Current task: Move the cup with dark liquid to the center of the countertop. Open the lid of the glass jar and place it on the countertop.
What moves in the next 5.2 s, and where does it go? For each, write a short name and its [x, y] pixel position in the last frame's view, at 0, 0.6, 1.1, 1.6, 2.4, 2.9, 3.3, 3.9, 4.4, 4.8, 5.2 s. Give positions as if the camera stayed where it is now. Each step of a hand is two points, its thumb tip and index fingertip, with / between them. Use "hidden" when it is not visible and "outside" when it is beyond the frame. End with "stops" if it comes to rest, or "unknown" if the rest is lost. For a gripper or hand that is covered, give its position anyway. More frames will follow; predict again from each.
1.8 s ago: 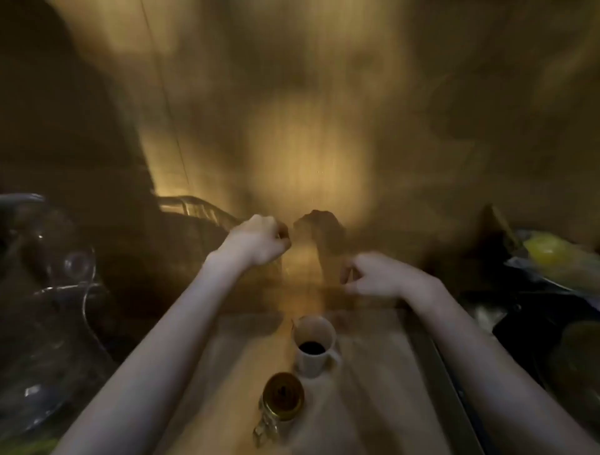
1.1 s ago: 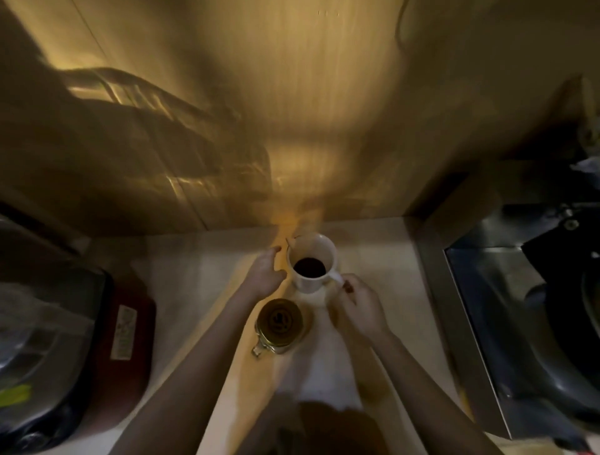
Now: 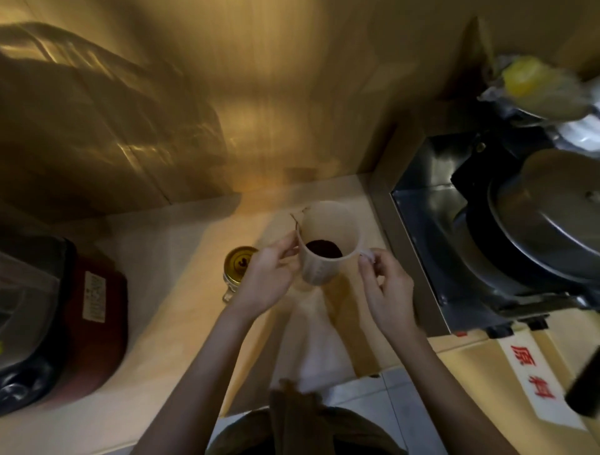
translucent plastic measuring cup: [327, 241] [323, 309] [324, 310] [324, 310] [324, 310] [324, 310] [324, 310] [324, 310] [324, 310] [318, 301] [323, 266]
gold metal jar lid: [242, 264] [242, 264] [242, 264] [242, 264] [263, 219] [279, 243] [279, 249] stops
left hand: [302, 260]/[309, 225] [303, 342]/[302, 300] [299, 337]/[305, 307] [247, 303]/[227, 279] [259, 288]/[226, 259] [259, 288]/[223, 259] [259, 289]/[224, 260] [260, 290]/[228, 261] [257, 290]/[224, 266] [220, 282]/[230, 288] [223, 271]/[228, 283]
right hand: [362, 258]/[359, 260] [355, 320]/[352, 320] [369, 306]/[362, 287] [265, 251]/[266, 238] [249, 232]/[257, 211] [273, 261]/[278, 230] [276, 263]/[278, 232] [346, 258]/[338, 271] [351, 309]/[345, 324] [347, 299]/[343, 317] [354, 259]/[354, 283]

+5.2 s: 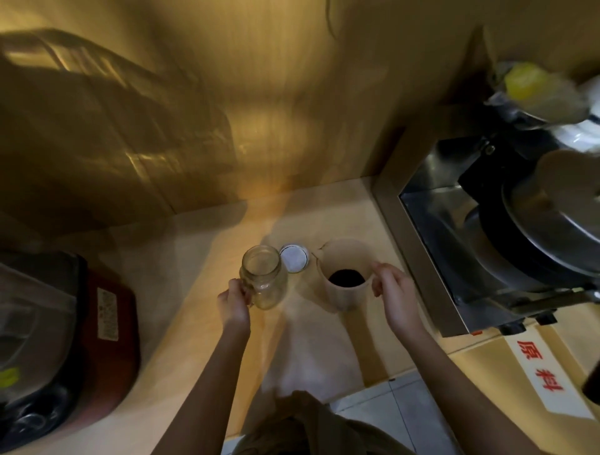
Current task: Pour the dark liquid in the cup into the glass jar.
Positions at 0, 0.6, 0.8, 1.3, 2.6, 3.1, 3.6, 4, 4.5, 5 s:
translucent plastic measuring cup: [346, 273] [328, 186] [317, 144] [297, 108] [290, 87] [295, 83] [297, 72] [295, 69] [291, 59] [295, 60]
glass jar with handle: [264, 277] [246, 244] [245, 230] [257, 211] [272, 198] [278, 193] stops
left hand: [239, 282]/[247, 294] [204, 208]/[221, 234] [194, 181]/[204, 220] [211, 165]/[203, 214] [228, 158]/[235, 204] [233, 152]/[245, 195] [235, 155]/[248, 194] [228, 156]/[244, 199] [229, 154]/[246, 190] [231, 159]/[247, 198]
right hand: [375, 265]/[379, 288] [350, 132]/[353, 174] [324, 83]/[354, 124] [289, 24]/[340, 29] [273, 14]/[306, 43] [274, 2]/[311, 32] outside/[314, 26] outside/[314, 25] outside/[306, 21] outside/[310, 31]

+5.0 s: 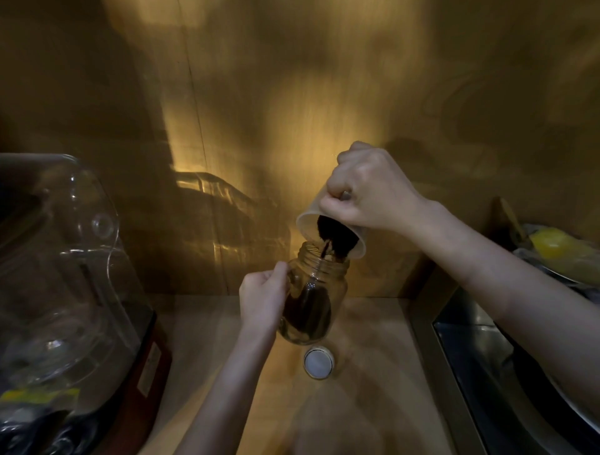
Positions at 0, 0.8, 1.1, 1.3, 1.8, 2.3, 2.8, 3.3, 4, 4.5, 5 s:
translucent plastic measuring cup: [337, 213] [335, 203] [333, 199] [331, 196] [328, 194] [329, 189] [329, 190] [330, 184] [330, 215] [338, 284] [304, 304]
glass jar with handle: [313, 295] [313, 293] [314, 294] [311, 292] [308, 290] [308, 290] [310, 292] [309, 292] [306, 306] [285, 344] [292, 359]
left hand: [285, 262]/[290, 291] [287, 263]/[291, 287] [286, 263]/[289, 286] [283, 262]/[286, 286] [279, 261]/[283, 283] [280, 260]/[285, 282] [281, 264]/[284, 284] [283, 263]/[282, 285] [280, 275]/[280, 298] [258, 315]/[264, 324] [266, 336]/[261, 369]
right hand: [328, 184]/[349, 200] [314, 186]/[337, 202] [313, 185]/[335, 201] [311, 183]/[333, 199] [307, 181]/[332, 198] [307, 183]/[331, 200] [311, 188]/[338, 204] [308, 188]/[334, 205] [319, 206]/[341, 227] [356, 266]/[352, 268] [324, 294]/[326, 309]

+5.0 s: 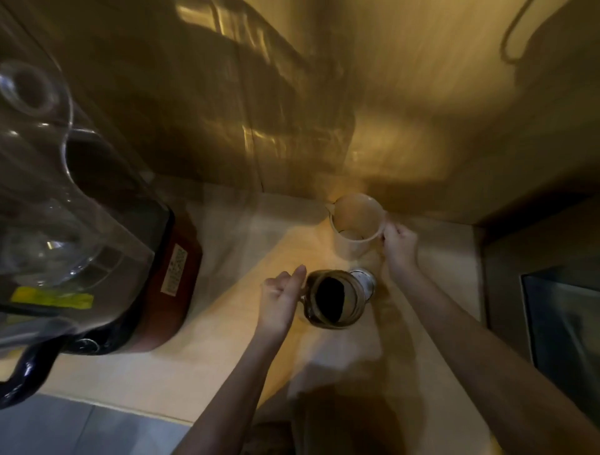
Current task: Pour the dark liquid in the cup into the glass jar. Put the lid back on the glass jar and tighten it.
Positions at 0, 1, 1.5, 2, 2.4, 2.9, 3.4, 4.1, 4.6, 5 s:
glass jar with handle: [333, 299] [327, 321] [329, 320] [321, 322] [318, 320] [326, 323] stops
gold metal jar lid: [363, 283] [361, 290] [375, 313] [329, 321] [326, 318] [330, 322] stops
left hand: [304, 267]/[294, 302] [302, 294]/[307, 321] [305, 319]/[309, 291] [329, 356]/[318, 291] [327, 353]/[318, 291] stops
right hand: [384, 215]/[384, 237] [352, 308]/[369, 274] [373, 342]/[370, 284] [322, 351]/[312, 289] [316, 341]/[321, 292] [317, 304]/[355, 304] [336, 349]/[317, 282] [328, 347]/[316, 288] [333, 350]/[313, 288] [328, 355]/[316, 280]

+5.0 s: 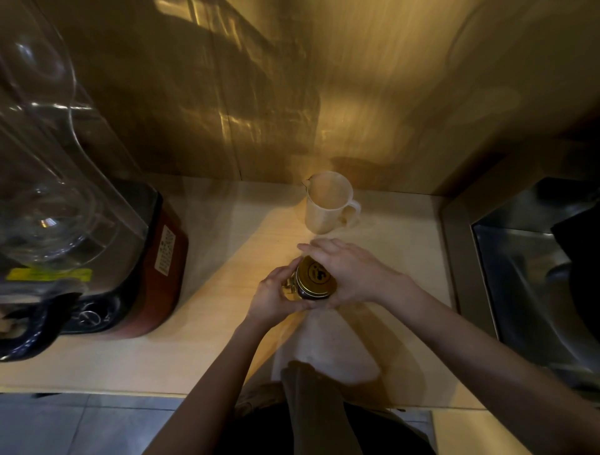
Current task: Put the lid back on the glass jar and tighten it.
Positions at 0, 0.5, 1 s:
right hand: [317, 304]/[300, 241] [302, 292]/[311, 246] [310, 275]/[324, 232]

